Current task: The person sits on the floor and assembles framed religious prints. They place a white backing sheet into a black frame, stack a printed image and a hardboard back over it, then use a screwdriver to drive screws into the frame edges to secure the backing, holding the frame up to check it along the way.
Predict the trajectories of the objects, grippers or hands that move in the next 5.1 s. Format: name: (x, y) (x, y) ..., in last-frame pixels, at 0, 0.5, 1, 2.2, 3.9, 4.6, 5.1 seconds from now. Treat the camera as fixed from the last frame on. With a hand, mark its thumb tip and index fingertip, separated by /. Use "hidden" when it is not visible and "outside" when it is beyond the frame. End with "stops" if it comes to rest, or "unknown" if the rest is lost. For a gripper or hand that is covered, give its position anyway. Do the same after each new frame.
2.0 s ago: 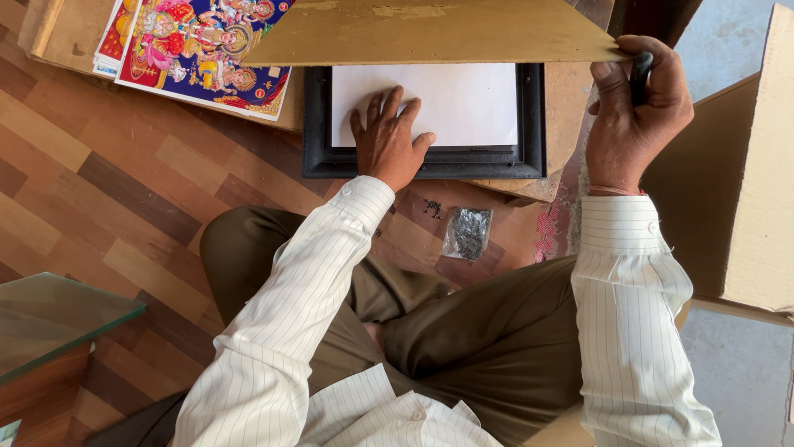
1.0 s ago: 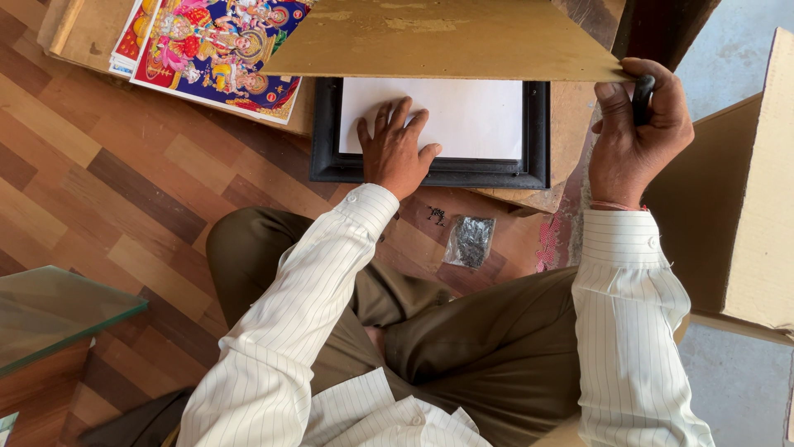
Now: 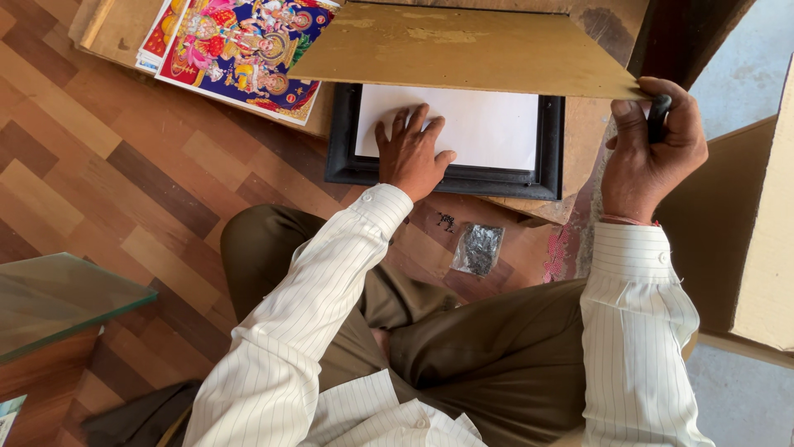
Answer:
brown hardboard backing: (459, 50) (460, 50) (462, 53) (447, 94) hidden hidden hidden
picture frame with black back and red-gold front: (447, 122) (447, 122) (447, 122) (449, 101) (495, 234) (528, 285) (519, 290)
black-handled screwdriver: (658, 117) (657, 121) (656, 125) (594, 175) hidden hidden hidden
pink deity print with white back: (449, 122) (449, 122) (449, 122) hidden (478, 234) (513, 307) (508, 311)
left hand: (450, 155)/(439, 120) (451, 153)/(436, 117) (453, 154)/(437, 118) (358, 179)/(337, 146) (303, 171)/(286, 164) (310, 237)/(292, 241) (311, 242)/(280, 260)
right hand: (620, 98)/(637, 91) (619, 97)/(639, 89) (617, 103)/(638, 95) (569, 182)/(579, 169) (689, 225)/(727, 172) (737, 256)/(778, 247) unknown

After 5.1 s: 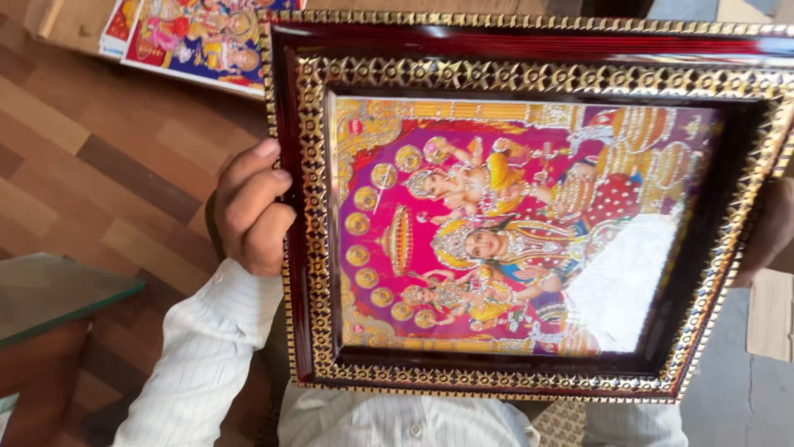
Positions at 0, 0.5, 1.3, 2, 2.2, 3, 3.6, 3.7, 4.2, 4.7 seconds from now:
brown hardboard backing: hidden hidden (478, 38) (460, 93) (456, 89) (441, 88) (438, 87) (437, 87) (422, 80) (422, 80)
picture frame with black back and red-gold front: (515, 226) (514, 219) (478, 42) (461, 95) (456, 91) (442, 90) (438, 89) (437, 89) (422, 82) (422, 82)
black-handled screwdriver: hidden hidden (641, 113) (592, 113) (587, 96) (464, 226) (441, 231) (438, 232) (462, 183) (459, 176)
left hand: (312, 195)/(284, 210) (303, 191)/(288, 202) (351, 96)/(331, 80) (375, 123)/(353, 117) (372, 128)/(354, 125) (361, 113)/(337, 103) (355, 104)/(329, 87) (354, 104)/(328, 86) (382, 121)/(374, 113) (418, 178)/(422, 174)

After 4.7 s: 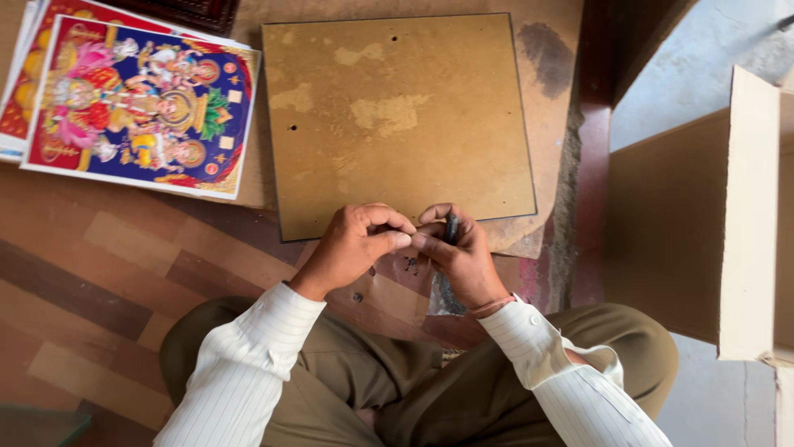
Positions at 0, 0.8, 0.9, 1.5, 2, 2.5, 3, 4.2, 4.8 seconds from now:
black-handled screwdriver: (450, 228) (425, 279) (427, 288) (419, 281) (451, 258) (440, 265) (428, 235) (425, 234) (484, 191)
left hand: (405, 237)/(409, 231) (385, 203)/(384, 200) (387, 201)/(386, 200) (391, 190)/(389, 189) (430, 243)/(429, 234) (421, 247)/(419, 242) (385, 203)/(388, 204) (385, 201)/(387, 199) (400, 192)/(397, 191)
right hand: (417, 236)/(423, 221) (423, 277)/(420, 270) (426, 288)/(427, 283) (424, 286)/(418, 278) (450, 230)/(447, 241) (437, 238)/(433, 250) (423, 231)/(421, 214) (420, 232)/(417, 214) (462, 193)/(458, 168)

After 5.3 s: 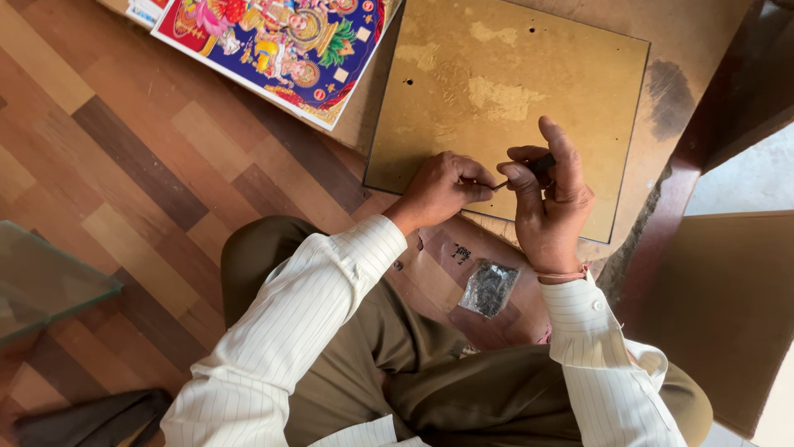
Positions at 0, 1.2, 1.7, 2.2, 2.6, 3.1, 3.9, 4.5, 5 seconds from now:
right hand: (511, 166)/(540, 120) (505, 174)/(521, 151) (511, 173)/(520, 144) (502, 170)/(529, 153) (500, 170)/(521, 160) (496, 170)/(519, 167) (505, 172)/(514, 163) (506, 169)/(513, 160) (505, 173)/(510, 156)

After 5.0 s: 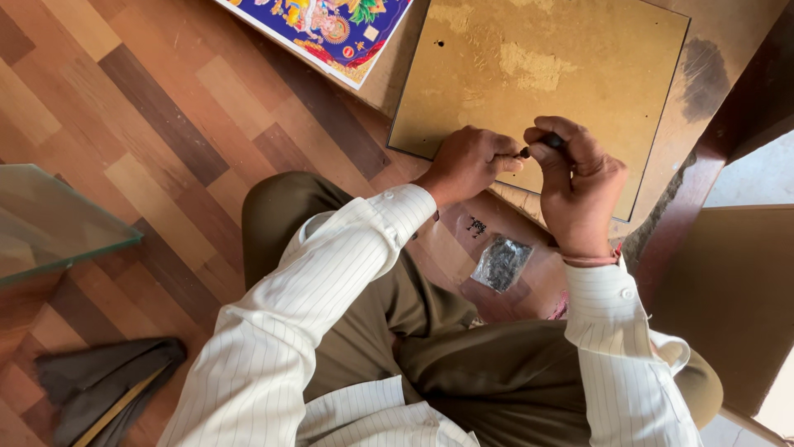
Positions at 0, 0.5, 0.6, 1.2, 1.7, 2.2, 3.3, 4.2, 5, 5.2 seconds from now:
brown hardboard backing: (540, 87) (540, 87) (540, 87) (540, 87) (540, 87) (540, 87) (524, 75) (517, 72) stops
picture frame with black back and red-gold front: (540, 89) (540, 89) (540, 89) (540, 89) (540, 89) (540, 89) (524, 78) (516, 74) stops
black-handled screwdriver: (546, 143) (542, 132) (547, 136) (543, 135) (546, 139) (550, 140) (603, 209) (633, 202) (592, 201) (590, 199)
left hand: (524, 166)/(513, 160) (525, 160)/(515, 155) (523, 162)/(514, 158) (523, 161)/(518, 156) (525, 163)/(515, 155) (523, 163)/(515, 154) (421, 77)/(411, 55) (460, 213)/(461, 214) (551, 185)/(551, 183) (555, 196)/(550, 193)
right hand: (534, 142)/(541, 125) (536, 144)/(546, 124) (539, 145)/(548, 129) (536, 141)/(545, 110) (538, 142)/(545, 133) (534, 141)/(549, 138) (568, 205)/(577, 215) (606, 190)/(607, 194) (561, 200)/(570, 196) (559, 201)/(567, 196)

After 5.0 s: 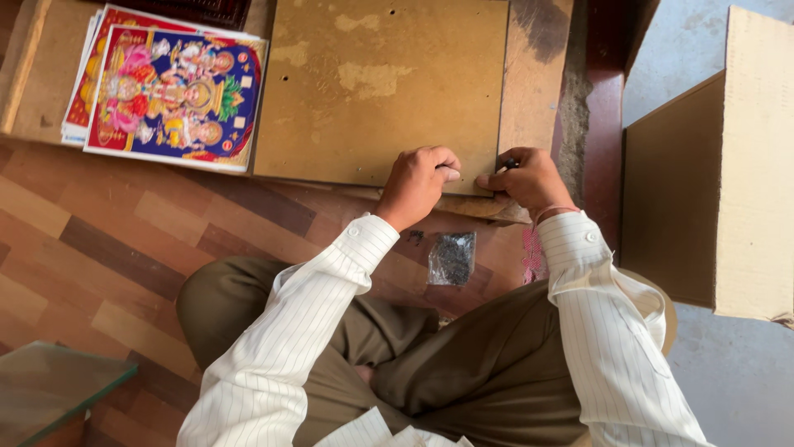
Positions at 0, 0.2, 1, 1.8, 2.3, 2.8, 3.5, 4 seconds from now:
black-handled screwdriver: (509, 166) (507, 166) (503, 168) (506, 165) (539, 141) (508, 157) stops
small black screw: (444, 168) hidden hidden hidden hidden (476, 175) stops
right hand: (480, 178)/(489, 171) (479, 181)/(487, 172) (478, 185)/(489, 178) (480, 181)/(490, 176) (527, 143)/(545, 118) (503, 163)/(513, 126) (494, 161)/(509, 125) (490, 158)/(509, 131)

